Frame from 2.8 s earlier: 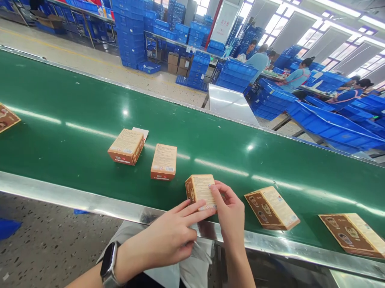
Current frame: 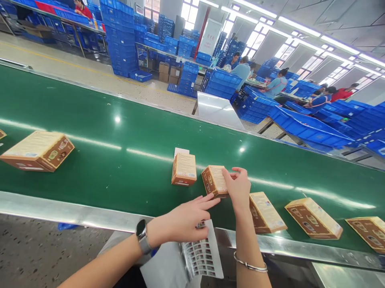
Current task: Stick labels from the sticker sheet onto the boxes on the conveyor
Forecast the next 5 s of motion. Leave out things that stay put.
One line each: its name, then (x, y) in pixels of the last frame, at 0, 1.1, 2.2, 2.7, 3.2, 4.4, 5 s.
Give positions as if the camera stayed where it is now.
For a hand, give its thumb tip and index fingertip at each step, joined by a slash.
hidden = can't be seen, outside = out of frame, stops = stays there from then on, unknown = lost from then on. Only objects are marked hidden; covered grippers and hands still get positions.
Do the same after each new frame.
holographic sticker sheet: (202, 253) (179, 263) (200, 240) (207, 249) (209, 273) (188, 254) (199, 266)
tan and brown box: (184, 168) (209, 196) (233, 201) (240, 199) (247, 201) (203, 205) (203, 205)
left hand: (202, 230)/(200, 240) (180, 242)/(179, 251) (211, 224)/(208, 234) (226, 230)/(223, 234) (205, 233)/(193, 244) (185, 233)/(187, 242) (206, 246)/(204, 255)
right hand: (224, 168)/(230, 168) (204, 215)/(234, 190) (243, 211)/(240, 197) (247, 212)/(244, 200) (245, 213)/(253, 193) (207, 247)/(206, 226) (216, 246)/(213, 256)

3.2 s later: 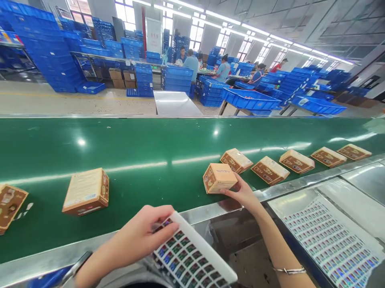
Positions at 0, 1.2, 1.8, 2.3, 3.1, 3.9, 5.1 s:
holographic sticker sheet: (189, 258) (169, 251) (181, 256) (179, 255) (194, 239) (209, 227) (197, 237)
tan and brown box: (219, 178) (175, 199) (175, 199) (175, 199) (175, 199) (217, 176) (244, 175)
left hand: (179, 223)/(172, 240) (163, 233)/(167, 240) (185, 235)/(185, 244) (181, 230)/(176, 248) (208, 227)/(201, 229) (225, 216)/(219, 218) (205, 209)/(207, 217)
right hand: (219, 189)/(222, 170) (185, 236)/(183, 217) (189, 231)/(192, 241) (202, 231)/(191, 234) (206, 163)/(205, 155) (223, 169)/(224, 172) (219, 205)/(211, 207)

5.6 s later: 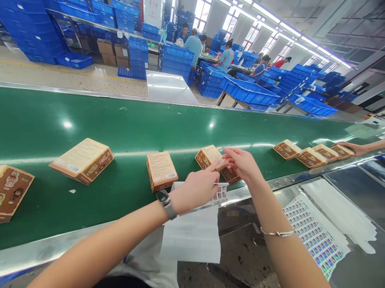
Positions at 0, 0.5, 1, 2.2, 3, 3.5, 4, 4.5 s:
holographic sticker sheet: (211, 194) (209, 205) (225, 209) (199, 201) (225, 201) (225, 198) (230, 194) (247, 210)
left hand: (214, 187)/(212, 191) (217, 186)/(218, 190) (227, 197)/(228, 202) (209, 191)/(204, 197) (222, 193)/(222, 200) (227, 189)/(226, 195) (232, 186)/(231, 192) (241, 201)/(242, 205)

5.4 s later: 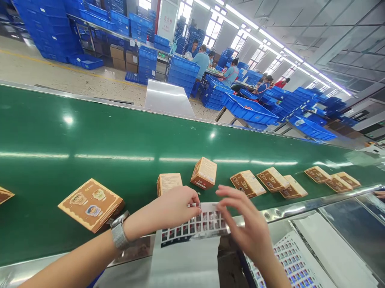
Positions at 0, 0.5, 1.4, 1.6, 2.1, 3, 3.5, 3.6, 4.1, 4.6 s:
holographic sticker sheet: (194, 225) (203, 243) (217, 242) (223, 238) (223, 250) (235, 235) (230, 232) (231, 230) (258, 278) (201, 276)
tan and brown box: (204, 173) (209, 190) (223, 187) (228, 186) (261, 176) stops
left hand: (199, 213)/(197, 219) (200, 234)/(196, 232) (216, 227)/(218, 224) (219, 226)/(220, 231) (222, 239)/(217, 235) (232, 223)/(229, 226) (231, 217)/(232, 218) (233, 216)/(234, 216) (237, 260)/(237, 261) (181, 281)/(183, 276)
right hand: (223, 200)/(218, 201) (213, 187)/(212, 169) (230, 182)/(233, 185) (239, 180)/(246, 180) (228, 228)/(222, 224) (240, 177)/(241, 184) (238, 174)/(241, 181) (240, 175)/(241, 180) (246, 174)/(246, 176) (232, 177)/(236, 170)

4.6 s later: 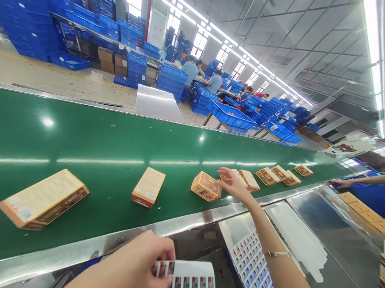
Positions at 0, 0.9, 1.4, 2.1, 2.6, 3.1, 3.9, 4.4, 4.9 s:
holographic sticker sheet: (186, 275) (174, 271) (135, 285) (127, 267) (157, 249) (161, 252) (130, 256) (155, 241) (164, 250)
tan and brown box: (206, 186) (186, 175) (144, 190) (188, 183) stops
tan and brown box: (149, 187) (168, 182) (118, 192) (180, 184) stops
tan and brown box: (45, 198) (45, 198) (87, 196) (186, 184) stops
left hand: (166, 283)/(168, 278) (152, 279)/(160, 279) outside (133, 248)/(128, 261) (142, 242)/(138, 252) (149, 243)/(140, 257) (134, 235)/(130, 243) (140, 233)/(141, 239) (157, 236)/(156, 246)
right hand: (217, 178)/(221, 171) (184, 186)/(189, 169) (142, 207)/(144, 186) (145, 235)/(137, 242) (165, 183)/(165, 186) (161, 180)/(164, 184) (144, 232)/(137, 225) (163, 191)/(165, 196) (162, 178)/(171, 184)

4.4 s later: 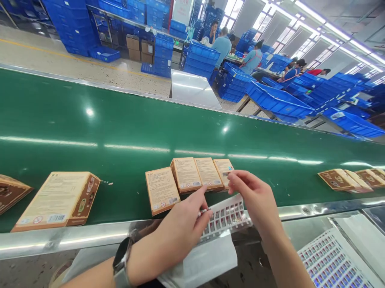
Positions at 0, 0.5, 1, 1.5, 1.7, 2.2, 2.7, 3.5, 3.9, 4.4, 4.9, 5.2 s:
holographic sticker sheet: (221, 218) (225, 228) (238, 226) (230, 234) (224, 227) (254, 237) (256, 231) (267, 224) (274, 223) (274, 237) (276, 240) (301, 269)
left hand: (205, 210)/(206, 215) (216, 215)/(215, 223) (229, 214)/(228, 218) (217, 208)/(212, 221) (219, 205)/(210, 220) (247, 219)/(243, 229) (251, 215)/(250, 227) (264, 209)/(250, 215) (258, 205)/(257, 215) (265, 216)/(269, 227) (271, 216)/(273, 224) (278, 233)/(276, 244)
right hand: (226, 176)/(225, 181) (215, 165)/(221, 171) (228, 160)/(237, 163) (228, 210)/(221, 204) (233, 208)/(225, 211) (241, 165)/(245, 171) (241, 166)/(245, 169) (263, 201)/(256, 199) (275, 191)/(272, 195) (267, 175)/(267, 180) (267, 174)/(275, 173) (273, 172)/(280, 172)

